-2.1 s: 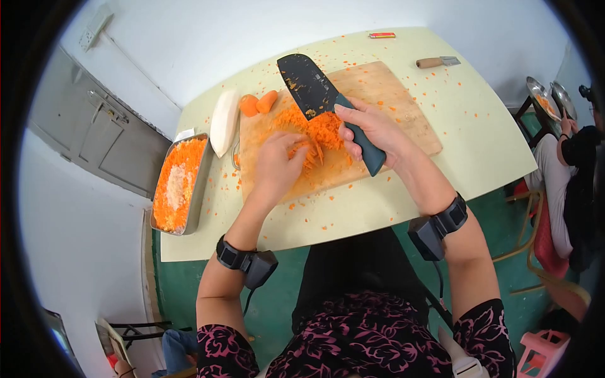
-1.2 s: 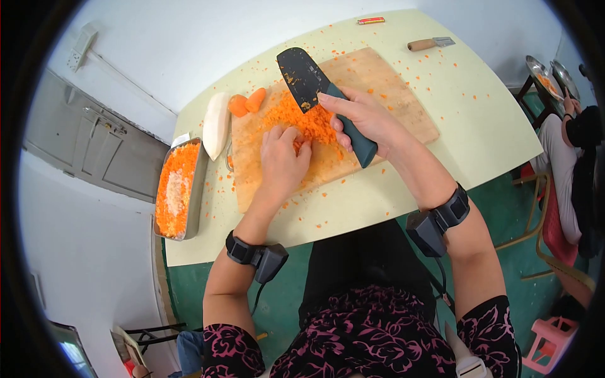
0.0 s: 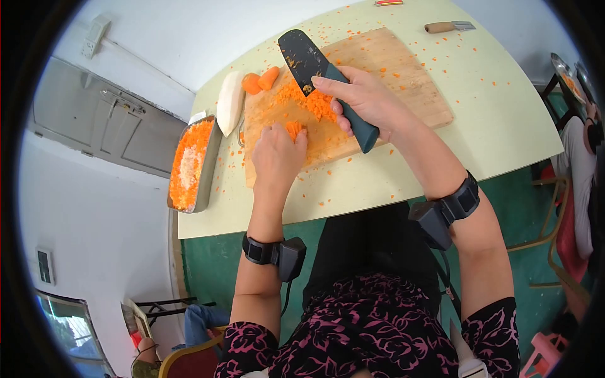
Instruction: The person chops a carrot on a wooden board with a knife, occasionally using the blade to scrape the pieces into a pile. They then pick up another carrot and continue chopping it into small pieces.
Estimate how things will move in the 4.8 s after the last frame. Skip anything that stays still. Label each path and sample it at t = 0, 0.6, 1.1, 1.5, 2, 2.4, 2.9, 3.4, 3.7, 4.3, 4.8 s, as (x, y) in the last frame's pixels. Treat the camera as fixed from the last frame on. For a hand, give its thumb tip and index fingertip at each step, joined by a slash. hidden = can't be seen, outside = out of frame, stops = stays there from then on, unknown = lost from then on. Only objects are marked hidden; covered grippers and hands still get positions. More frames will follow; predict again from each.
black kitchen knife with teal handle: (323, 83) (330, 86) (321, 90) (319, 90) (320, 91) (321, 90) (320, 93) (319, 93) (319, 94) (300, 97) (290, 119)
bunch of thin carrot strips: (293, 131) (290, 126) (283, 125) stops
left hand: (302, 134)/(282, 139) (284, 129)/(286, 121) (276, 131)/(274, 113) (272, 148)/(273, 126) (268, 141)/(263, 123) (262, 141)/(262, 131) (261, 137)/(260, 134) (265, 122)/(264, 121) (267, 125)/(267, 122) (287, 128)/(281, 117) (286, 131)/(286, 130)
right hand: (313, 79)/(324, 91) (313, 81)/(326, 94) (308, 92)/(323, 99) (310, 93)/(323, 99) (311, 94)/(321, 100) (311, 92)/(324, 98) (310, 95)/(321, 99) (309, 96)/(324, 102) (309, 96)/(324, 102) (313, 120)/(315, 106) (316, 144)/(307, 115)

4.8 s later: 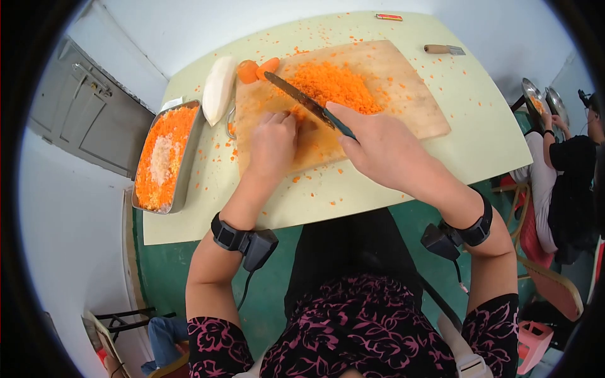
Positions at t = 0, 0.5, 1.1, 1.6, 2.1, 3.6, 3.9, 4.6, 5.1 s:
right hand: (347, 139)/(336, 109) (353, 145)/(337, 110) (364, 140)/(345, 107) (366, 134)/(345, 99) (363, 145)/(344, 108) (350, 137)/(336, 104) (360, 136)/(344, 102) (364, 140)/(343, 109) (362, 141)/(343, 112)

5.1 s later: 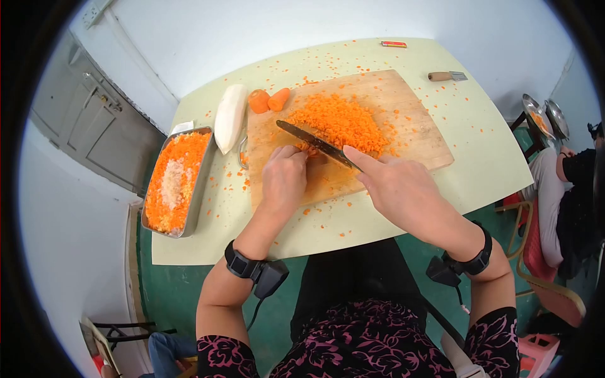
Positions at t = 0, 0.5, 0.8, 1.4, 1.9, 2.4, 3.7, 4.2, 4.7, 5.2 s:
black kitchen knife with teal handle: (334, 153) (325, 142) (320, 145) (319, 150) (314, 140) (316, 150) (311, 146) (312, 148) (317, 150) (315, 155)
left hand: (302, 159)/(304, 155) (301, 158)/(300, 156) (300, 159)/(300, 157) (303, 158)/(302, 158) (301, 169)/(302, 165) (299, 167)/(302, 164) (300, 173)/(303, 165) stops
right hand: (371, 178)/(353, 150) (369, 175)/(349, 136) (355, 178)/(343, 146) (357, 180)/(341, 145) (354, 173)/(338, 134) (354, 176)/(335, 142) (344, 175)/(332, 143) (341, 172)/(330, 143) (343, 171)/(333, 143) (346, 173)/(333, 148)

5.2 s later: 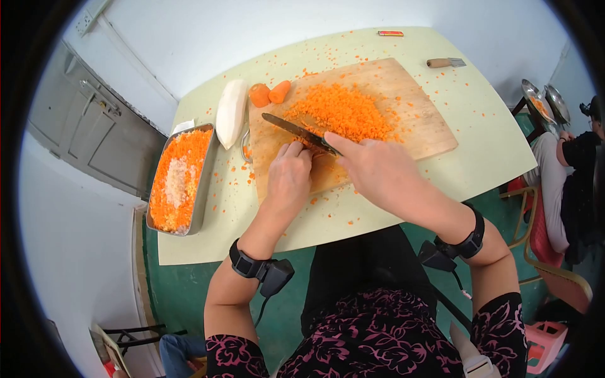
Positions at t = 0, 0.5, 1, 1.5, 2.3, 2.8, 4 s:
black kitchen knife with teal handle: (320, 143) (336, 124) (341, 144) (341, 142) (325, 156) (318, 149) (308, 141)
left hand: (302, 162)/(307, 157) (297, 152)/(301, 144) (295, 153)/(282, 143) (291, 150)/(290, 149) (299, 155)/(295, 153) (299, 158)/(297, 157) (298, 155)/(293, 153)
right hand: (352, 159)/(337, 135) (364, 148)/(358, 122) (366, 159)/(358, 135) (367, 159)/(363, 136) (363, 178)/(342, 147) (353, 168)/(332, 137) (337, 166)/(324, 138)

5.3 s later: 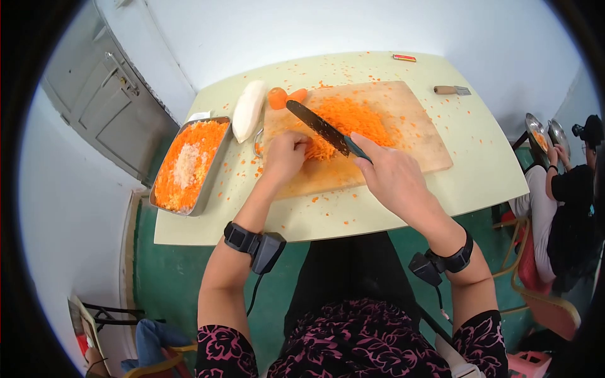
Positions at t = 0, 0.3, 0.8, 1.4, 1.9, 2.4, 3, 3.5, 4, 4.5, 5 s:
black kitchen knife with teal handle: (339, 141) (330, 140) (323, 144) (319, 139) (321, 137) (322, 144) (320, 144) (318, 148) (316, 149) (314, 142) (324, 139)
bunch of thin carrot strips: (313, 149) (302, 151) (306, 154) (310, 151) (307, 154) (305, 152) (307, 153) (308, 153) (309, 155) (309, 153) (303, 156)
left hand: (302, 145)/(307, 142) (301, 151)/(297, 142) (305, 156)/(303, 150) (305, 156)/(305, 152) (294, 151)/(292, 147) (305, 156)/(303, 149) (302, 155)/(303, 151) (303, 155)/(303, 153) (305, 155)/(303, 151) (304, 157)/(304, 153) (291, 148)/(292, 146)
right hand: (361, 162)/(359, 136) (351, 163)/(349, 136) (350, 165)/(339, 135) (346, 163)/(337, 134) (347, 158)/(339, 130) (341, 164)/(335, 138) (340, 162)/(333, 136) (340, 166)/(333, 141) (336, 170)/(330, 146) (335, 161)/(331, 136) (348, 156)/(341, 133)

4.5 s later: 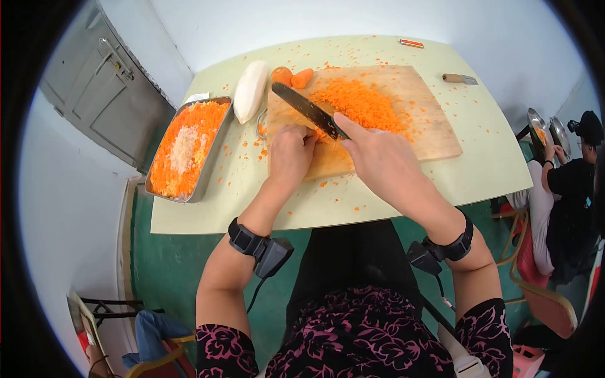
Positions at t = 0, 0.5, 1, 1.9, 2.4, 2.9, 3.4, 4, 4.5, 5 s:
left hand: (311, 138)/(311, 134) (298, 130)/(299, 127) (310, 143)/(309, 140) (311, 137)/(311, 134) (310, 136)/(310, 131) (310, 139)/(313, 135) stops
right hand: (349, 143)/(345, 117) (363, 139)/(356, 114) (356, 151)/(340, 123) (351, 144)/(341, 116) (351, 149)/(342, 123) (356, 160)/(351, 132) (372, 154)/(361, 124) (367, 154)/(353, 125) (360, 155)/(350, 129) (360, 147)/(351, 118)

